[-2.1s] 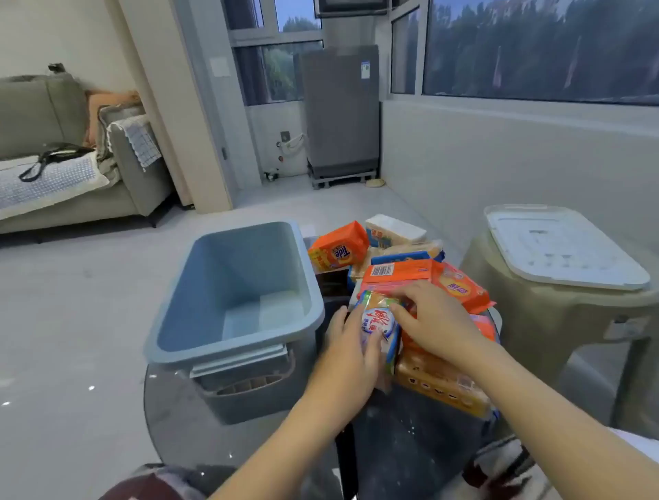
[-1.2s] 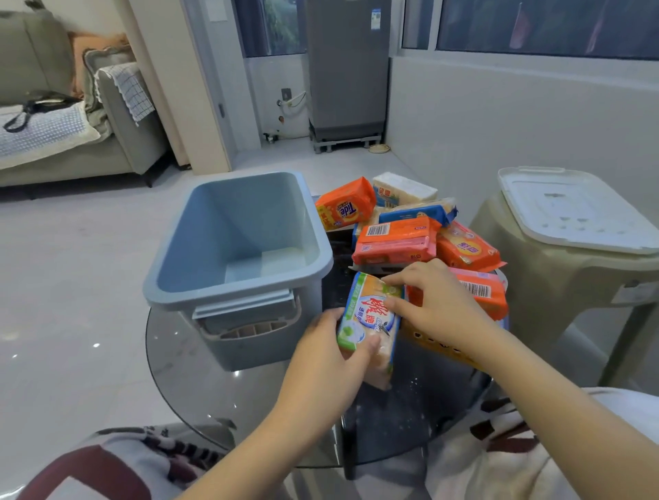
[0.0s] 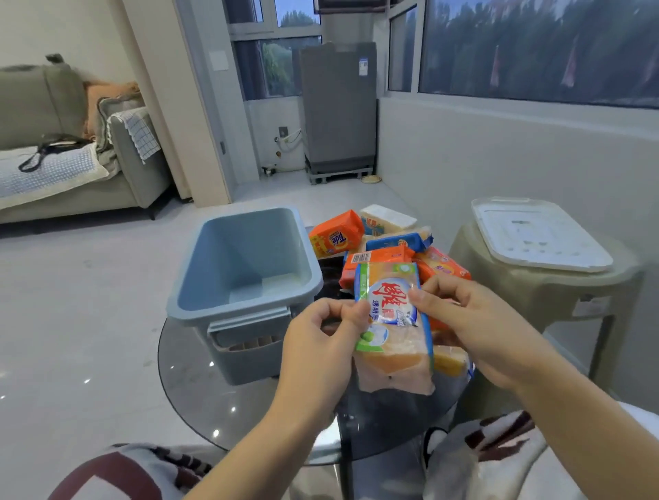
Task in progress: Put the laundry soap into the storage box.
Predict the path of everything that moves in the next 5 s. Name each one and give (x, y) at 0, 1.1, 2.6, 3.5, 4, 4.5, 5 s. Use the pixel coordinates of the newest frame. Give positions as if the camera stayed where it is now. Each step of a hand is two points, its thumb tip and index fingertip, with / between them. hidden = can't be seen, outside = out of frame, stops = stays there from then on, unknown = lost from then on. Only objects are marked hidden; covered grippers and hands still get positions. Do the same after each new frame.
laundry soap in green and blue wrapper: (392, 325) (268, 223) (288, 266) stops
orange Tide soap: (337, 235) (337, 235) (337, 235) (333, 237) (337, 235) (344, 202) (328, 206)
left hand: (367, 302)/(365, 322) (262, 217)/(274, 224) (295, 200)/(291, 208) (348, 239)/(357, 216) (344, 224)/(345, 204) (346, 170)/(337, 152) (324, 174)/(320, 184)
right hand: (408, 289)/(411, 307) (292, 209)/(292, 209) (333, 219)/(324, 212) (365, 238)/(363, 233) (363, 242)/(362, 236) (359, 190)/(356, 170) (337, 182)/(335, 182)

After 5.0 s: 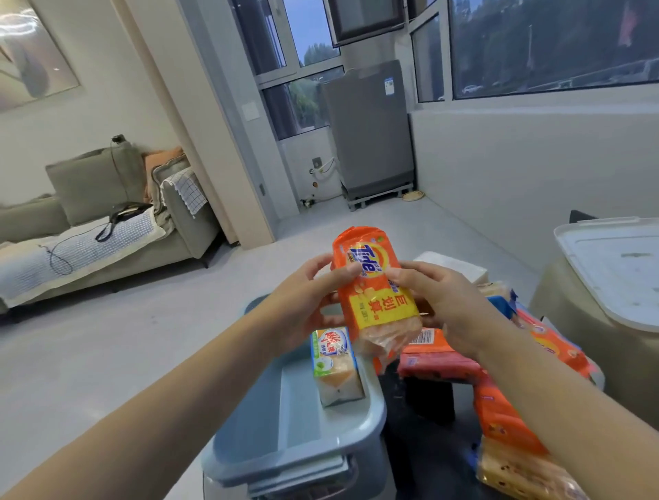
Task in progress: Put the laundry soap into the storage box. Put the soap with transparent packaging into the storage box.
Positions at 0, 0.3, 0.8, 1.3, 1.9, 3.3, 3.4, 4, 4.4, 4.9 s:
orange Tide soap: (375, 289) (334, 310) (320, 384) (342, 398) (345, 400) (345, 394) stops
white soap in transparent wrapper: (453, 267) (453, 267) (453, 267) (453, 267) (453, 267) (450, 266) (453, 269) (449, 253) (438, 234) (399, 223)
left hand: (365, 268)/(361, 266) (322, 290)/(329, 293) (309, 362)/(318, 373) (329, 398)/(337, 398) (336, 389)/(332, 390) (436, 246)/(420, 260) (441, 249)/(421, 262) (438, 240)/(423, 233) (427, 211)/(414, 205) (391, 197)/(372, 211)
right hand: (384, 273)/(380, 265) (357, 298)/(348, 290) (340, 348)/(335, 315) (345, 355)/(339, 315) (342, 353)/(339, 311) (452, 275)/(469, 264) (455, 278)/(474, 276) (455, 270)/(461, 256) (447, 248)/(453, 234) (412, 235)/(418, 214)

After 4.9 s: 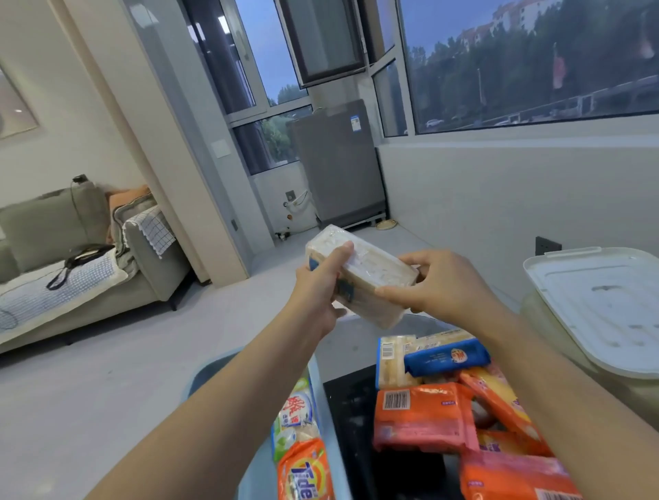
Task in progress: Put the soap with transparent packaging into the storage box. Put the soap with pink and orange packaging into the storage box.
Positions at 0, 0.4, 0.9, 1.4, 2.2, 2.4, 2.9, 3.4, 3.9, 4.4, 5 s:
white soap in transparent wrapper: (360, 274) (283, 317) (216, 431) (217, 446) (223, 486) (242, 469) (236, 470) (237, 488) stops
pink and orange soap with barcode: (424, 418) (424, 418) (424, 418) (424, 418) (424, 418) (424, 418) (424, 418) (424, 418) (424, 418) (430, 419) (467, 442)
left hand: (352, 245)/(334, 257) (278, 271)/(284, 289) (217, 352)/(226, 377) (200, 404)/(210, 402) (190, 422)/(193, 402) (188, 421)/(190, 406) (184, 423)/(189, 405) (201, 429)/(196, 386) (431, 412)/(432, 380) (421, 413)/(392, 389) (440, 437)/(404, 405)
right hand: (375, 290)/(382, 262) (292, 333)/(300, 310) (210, 409)/(217, 396) (213, 432)/(243, 432) (244, 453)/(258, 452) (250, 476)/(261, 451) (241, 456)/(256, 446) (251, 442)/(225, 439) (462, 409)/(434, 402) (469, 412)/(461, 399) (492, 422)/(510, 407)

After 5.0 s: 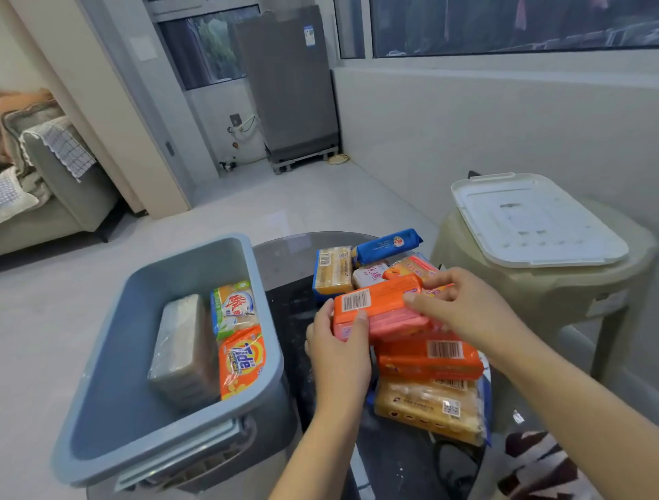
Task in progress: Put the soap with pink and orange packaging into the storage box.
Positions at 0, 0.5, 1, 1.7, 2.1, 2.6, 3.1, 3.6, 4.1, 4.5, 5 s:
pink and orange soap with barcode: (381, 310) (419, 327) (419, 305) (202, 294) (145, 355) (171, 381) (170, 389) (162, 404) (189, 408) (188, 408) (201, 396)
pink and orange soap with barcode: (429, 356) (429, 356) (423, 343) (191, 348) (173, 388) (157, 428) (196, 426) hidden hidden hidden hidden
left hand: (361, 309)/(334, 291) (393, 320)/(375, 304) (402, 305)/(366, 282) (167, 251)/(182, 239) (114, 293)/(136, 290) (139, 340)/(102, 301) (145, 341)/(105, 303) (148, 355)/(108, 304) (142, 353)/(104, 303) (141, 350)/(106, 304) (135, 347)/(103, 309)
right hand: (401, 292)/(417, 283) (442, 309)/(446, 290) (435, 297)/(441, 286) (178, 285)/(209, 271) (117, 325)/(143, 333) (152, 361)/(163, 382) (155, 376)/(156, 396) (143, 420)/(152, 431) (167, 440)/(207, 401) (183, 430)/(215, 400) (200, 380)/(231, 371)

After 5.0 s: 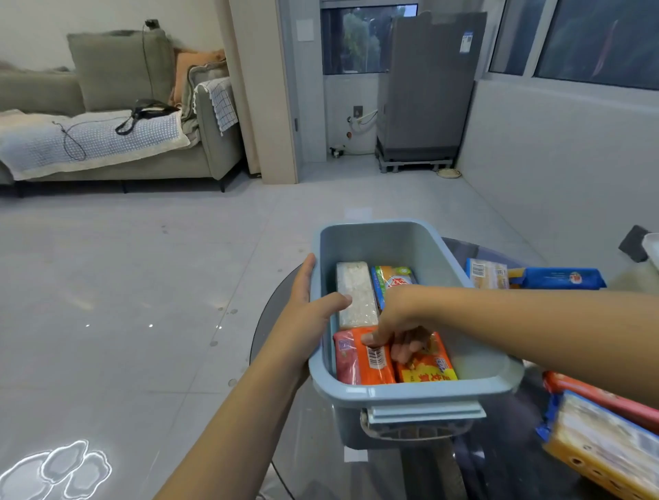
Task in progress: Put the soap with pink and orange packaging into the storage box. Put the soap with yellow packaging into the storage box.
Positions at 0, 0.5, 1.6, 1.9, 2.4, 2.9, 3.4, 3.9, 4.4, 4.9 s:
yellow soap with blue edges: (604, 445) (604, 445) (604, 445) (596, 451) (581, 439) (587, 327) (587, 295) (600, 292) (633, 277) (509, 261)
yellow soap with blue edges: (487, 275) (487, 275) (487, 275) (487, 275) (487, 275) (487, 275) (490, 281) (498, 267) (606, 234) (439, 255)
left hand: (346, 292)/(316, 249) (344, 291)/(311, 257) (634, 394)/(637, 370) (594, 403)/(577, 396) (590, 404)/(572, 377) (595, 287)/(555, 278) (508, 283)/(457, 288) (512, 266)/(474, 256) (606, 217)/(546, 214) (433, 247)/(431, 257)
right hand: (365, 342)/(390, 345) (360, 322)/(391, 339) outside/(657, 403) (645, 441)/(656, 439) (627, 441)/(626, 429) (626, 311)/(616, 325) (615, 274)/(607, 286) (631, 271)/(616, 282) outside/(639, 272) (531, 242)/(515, 259)

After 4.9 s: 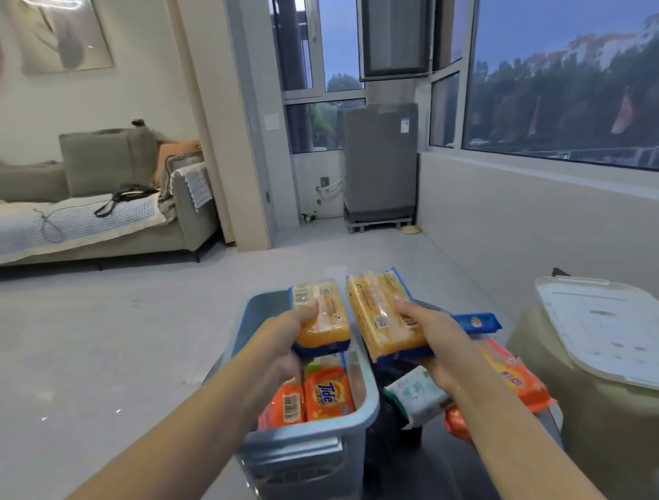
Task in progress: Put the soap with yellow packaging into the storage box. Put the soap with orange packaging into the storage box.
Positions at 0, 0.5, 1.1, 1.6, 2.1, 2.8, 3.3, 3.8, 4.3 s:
yellow soap with blue edges: (386, 314) (359, 311) (364, 316) (359, 309) (313, 314) (322, 320) stops
yellow soap with blue edges: (319, 315) (323, 335) (323, 337) (323, 360) stops
left hand: (322, 309)/(324, 317) (325, 321)/(312, 329) (320, 328)/(315, 332) (325, 279)/(343, 296) (303, 309)/(308, 306) (319, 295)/(300, 293) (432, 313)/(428, 307) (466, 363)/(458, 352) (479, 383)/(485, 382)
right hand: (390, 299)/(384, 313) (364, 297)/(360, 306) (368, 301)/(365, 312) (368, 298)/(355, 301) (347, 322)/(336, 305) (348, 328)/(350, 305) (453, 324)/(436, 317) (499, 360)/(502, 347) (477, 376)/(499, 371)

